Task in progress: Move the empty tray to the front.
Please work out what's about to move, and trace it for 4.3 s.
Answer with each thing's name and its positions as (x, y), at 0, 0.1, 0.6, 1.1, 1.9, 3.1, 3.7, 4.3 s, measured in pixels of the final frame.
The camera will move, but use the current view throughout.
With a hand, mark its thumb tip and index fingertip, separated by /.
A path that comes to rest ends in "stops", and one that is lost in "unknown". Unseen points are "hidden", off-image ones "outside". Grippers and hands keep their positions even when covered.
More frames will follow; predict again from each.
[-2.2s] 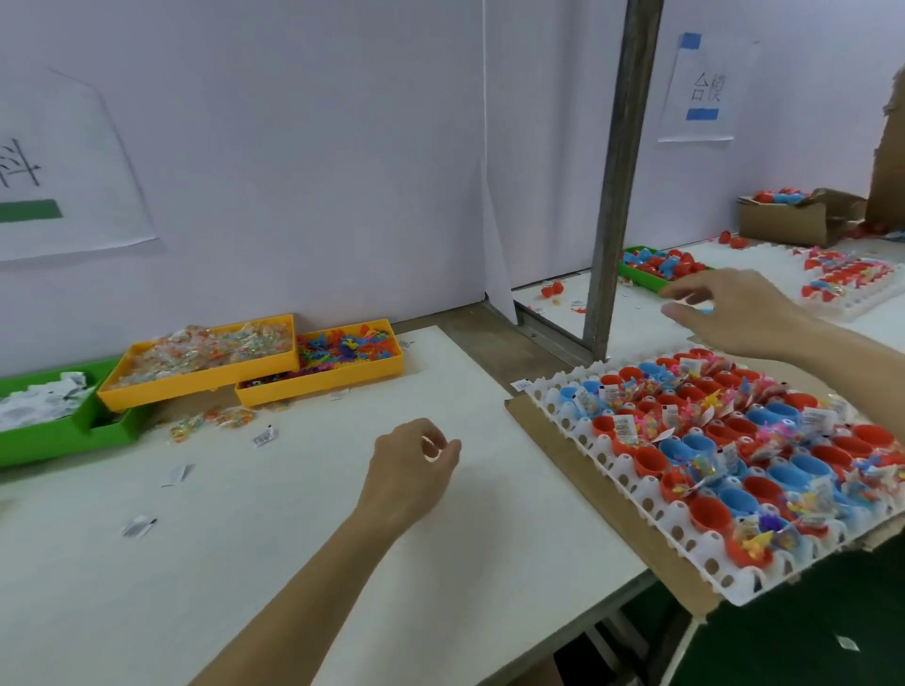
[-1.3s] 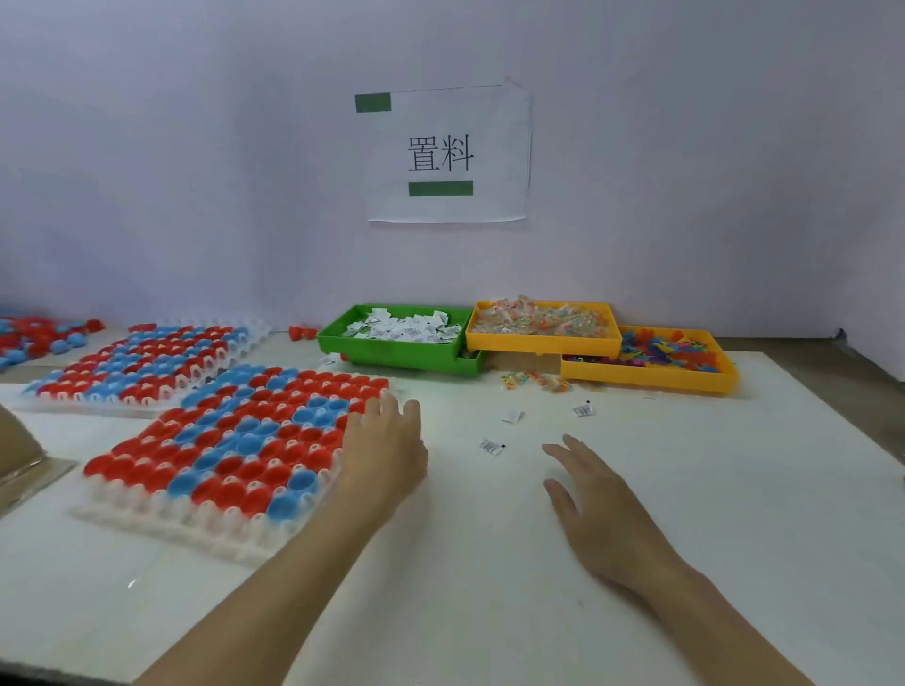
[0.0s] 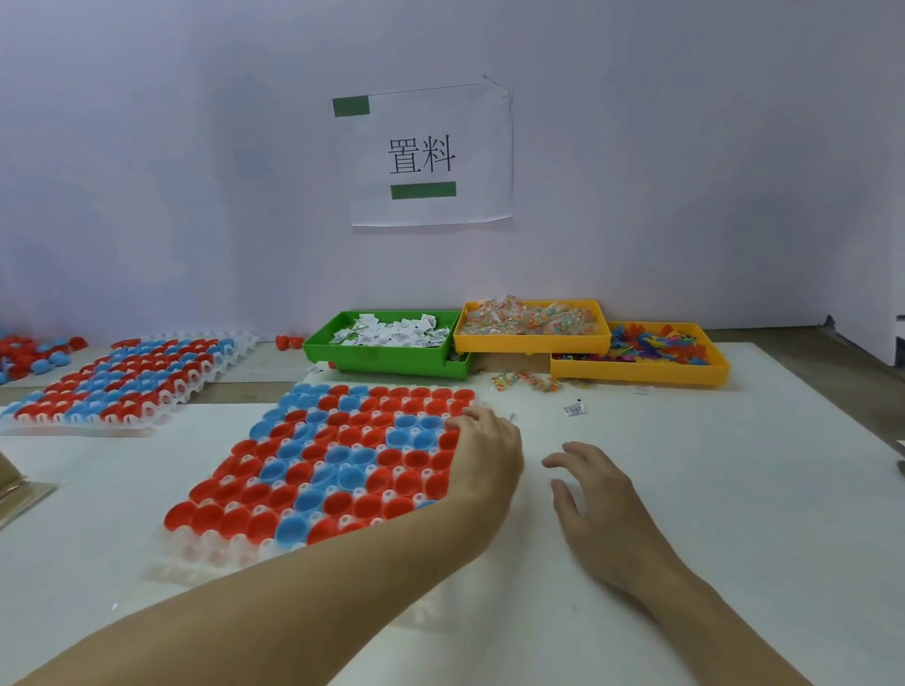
white tray of red and blue egg halves: (339, 471) (371, 473) (429, 480) (435, 481) (519, 470) (544, 465) (545, 451) (544, 441)
left hand: (477, 463)/(484, 413) (513, 465)/(520, 413) (576, 433)/(544, 397) (336, 415)/(326, 434) (403, 417)/(429, 433) (430, 409)/(465, 421) (429, 364)/(447, 366) (430, 367)/(449, 365)
right hand: (556, 482)/(537, 462) (571, 472)/(554, 453) (622, 456)/(601, 433) (570, 458)/(573, 424) (644, 432)/(630, 441) (670, 432)/(663, 419) (636, 364)/(624, 354) (630, 363)/(630, 357)

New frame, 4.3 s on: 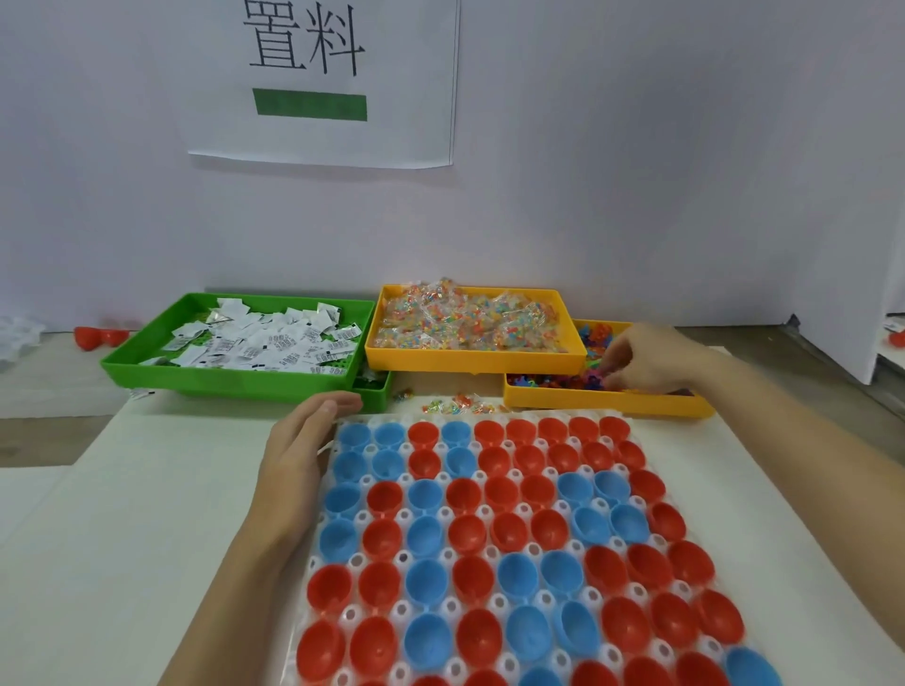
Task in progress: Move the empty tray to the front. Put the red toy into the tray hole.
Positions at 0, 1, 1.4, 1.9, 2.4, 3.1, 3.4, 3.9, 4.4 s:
small red toy: hidden (636, 373) (606, 372) (542, 347) (563, 351) (650, 433) (645, 425) (638, 439) (641, 439)
left hand: (327, 406)/(359, 400) (328, 405)/(363, 403) (340, 399)/(368, 399) (546, 365)/(547, 360) (548, 371)/(555, 368) (528, 379)/(522, 366) (511, 372)/(512, 363) (496, 362)/(497, 358) (484, 358)/(486, 351)
right hand: (602, 381)/(600, 372) (639, 360)/(629, 360) (599, 374)/(596, 372) (545, 355)/(538, 358) (547, 357)/(547, 359) (635, 417)/(638, 427) (636, 409)/(636, 420) (628, 426)/(629, 429) (633, 421)/(638, 420)

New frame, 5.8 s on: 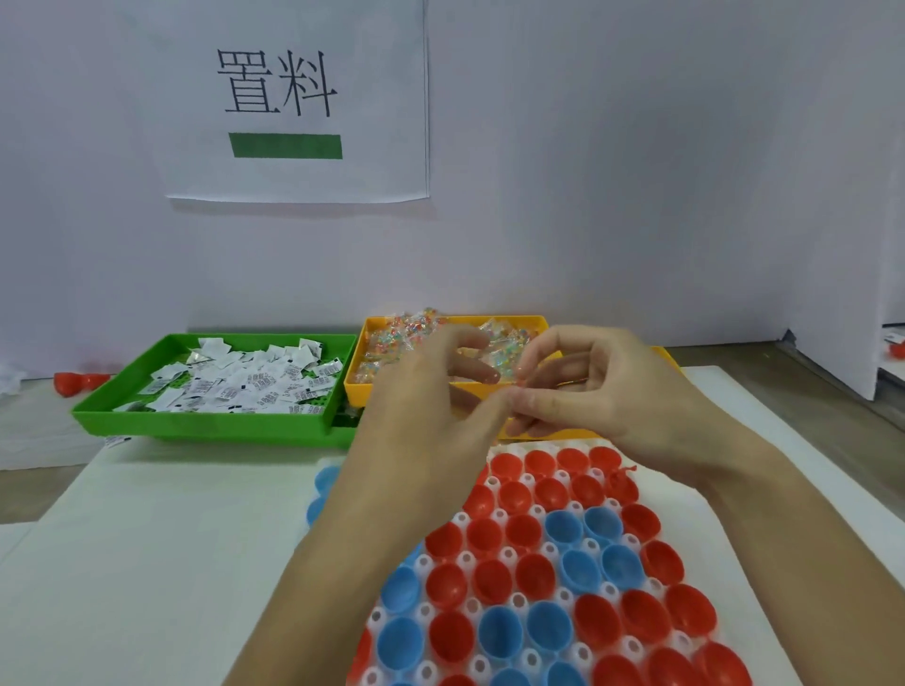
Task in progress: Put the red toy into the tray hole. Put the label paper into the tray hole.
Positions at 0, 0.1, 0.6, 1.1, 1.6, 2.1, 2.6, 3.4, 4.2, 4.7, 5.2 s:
clear packet of colorful beads: (509, 389) (515, 388) (506, 381) (522, 378) (541, 391) (630, 438) (630, 485) stops
white paper label: hidden hidden hidden hidden hidden hidden hidden hidden hidden (516, 404) (575, 422)
left hand: (523, 387)/(506, 344) (514, 397)/(517, 379) (505, 388)/(507, 368) (500, 379)/(518, 362) (528, 387)/(544, 374) (512, 401)/(509, 383) (463, 387)/(471, 383) (265, 389)/(281, 387) (312, 359)/(313, 374) (522, 407)/(532, 424) (575, 411)/(569, 424)
right hand: (510, 399)/(514, 382) (514, 403)/(515, 386) (512, 377)/(509, 373) (536, 364)/(513, 367) (541, 391)/(530, 377) (625, 437)/(625, 429) (625, 476)/(623, 474) (621, 467)/(620, 471) (624, 416)/(623, 418) (565, 403)/(550, 391) (583, 418)/(583, 418)

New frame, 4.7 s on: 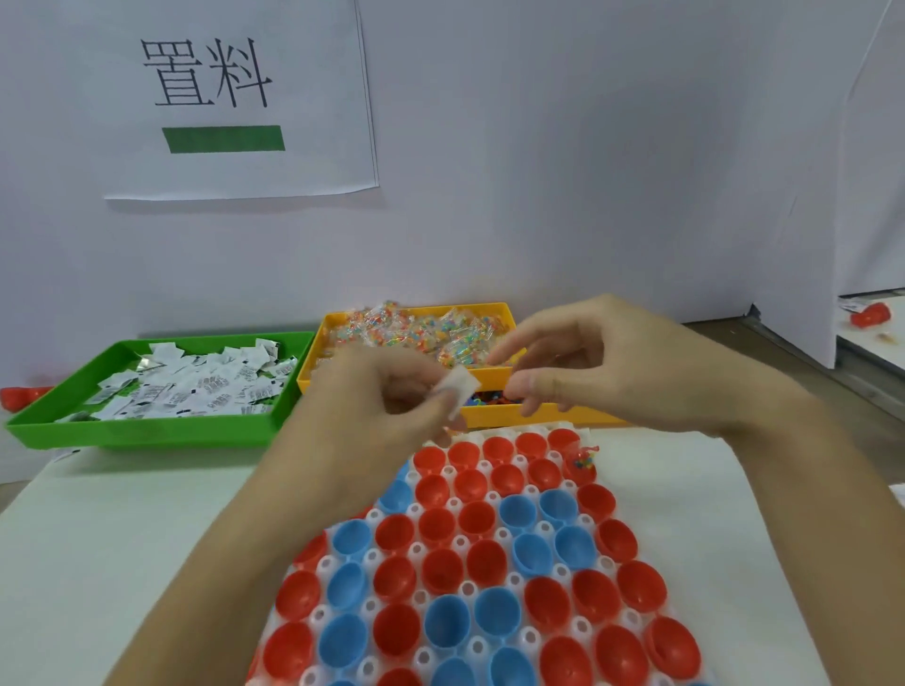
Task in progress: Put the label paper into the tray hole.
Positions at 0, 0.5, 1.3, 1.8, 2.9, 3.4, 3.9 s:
white paper label: (455, 388) (516, 405) (583, 464) (578, 464) (586, 463) stops
left hand: (461, 390)/(471, 406) (511, 390)/(506, 403) (451, 363)/(455, 371) (451, 365)/(455, 371) (445, 367)/(448, 372) (433, 361)/(438, 370) (431, 360)/(435, 373)
right hand: (502, 382)/(489, 372) (524, 397)/(524, 397) (584, 458)/(588, 454) (570, 458)/(575, 452) (605, 434)/(606, 412) (623, 373)/(622, 397) (630, 367)/(617, 378)

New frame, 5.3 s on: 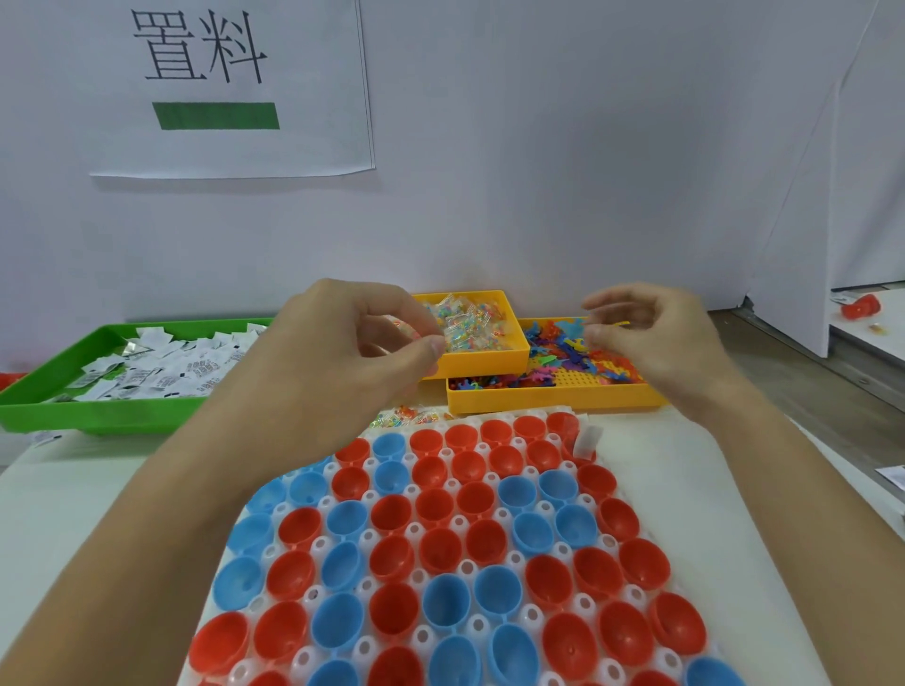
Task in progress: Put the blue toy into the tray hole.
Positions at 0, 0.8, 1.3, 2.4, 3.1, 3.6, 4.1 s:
small blue toy plane: (574, 331) (461, 354) (543, 420) (538, 446) stops
clear packet of colorful beads: hidden hidden hidden hidden (484, 322) (486, 313) (458, 325)
left hand: (450, 339)/(453, 346) (455, 375)/(460, 357) (467, 362)/(468, 367) (457, 361)/(462, 368) (386, 322)/(387, 333) (383, 320)/(384, 331) (460, 343)/(450, 313)
right hand: (583, 330)/(583, 309) (470, 334)/(466, 340) (530, 402)/(543, 410) (528, 422)/(528, 423) (483, 320)/(484, 316) (500, 302)/(493, 315) (481, 300)/(466, 300)

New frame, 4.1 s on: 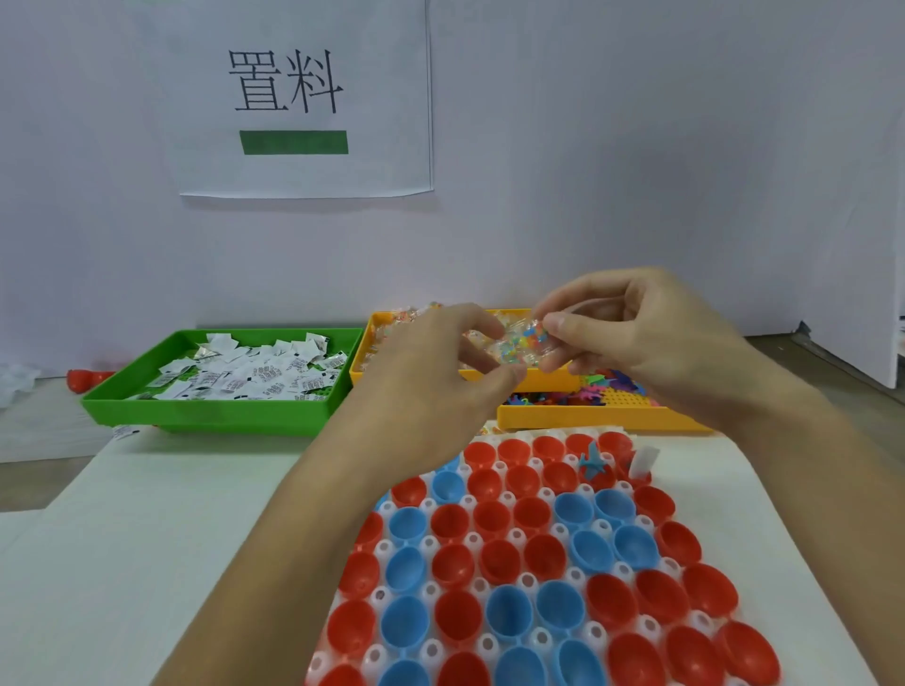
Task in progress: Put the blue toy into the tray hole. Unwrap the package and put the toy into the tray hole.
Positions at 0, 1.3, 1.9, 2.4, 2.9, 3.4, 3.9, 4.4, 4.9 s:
clear packet of colorful beads: (523, 342) (513, 348) (494, 361) (592, 424) (592, 470) stops
left hand: (528, 359)/(516, 330) (517, 346)/(520, 349) (499, 367)/(493, 361) (516, 366)/(509, 352) (506, 364)/(501, 357) (355, 338)/(357, 333) (278, 362)/(294, 363) (303, 367)/(304, 374) (319, 346)/(308, 347)
right hand: (547, 318)/(532, 318) (522, 349)/(507, 346) (498, 365)/(491, 350) (583, 413)/(583, 421) (577, 460)/(574, 453) (578, 468)/(581, 460) (583, 454)/(579, 454) (592, 448)/(581, 444) (583, 406)/(581, 415)

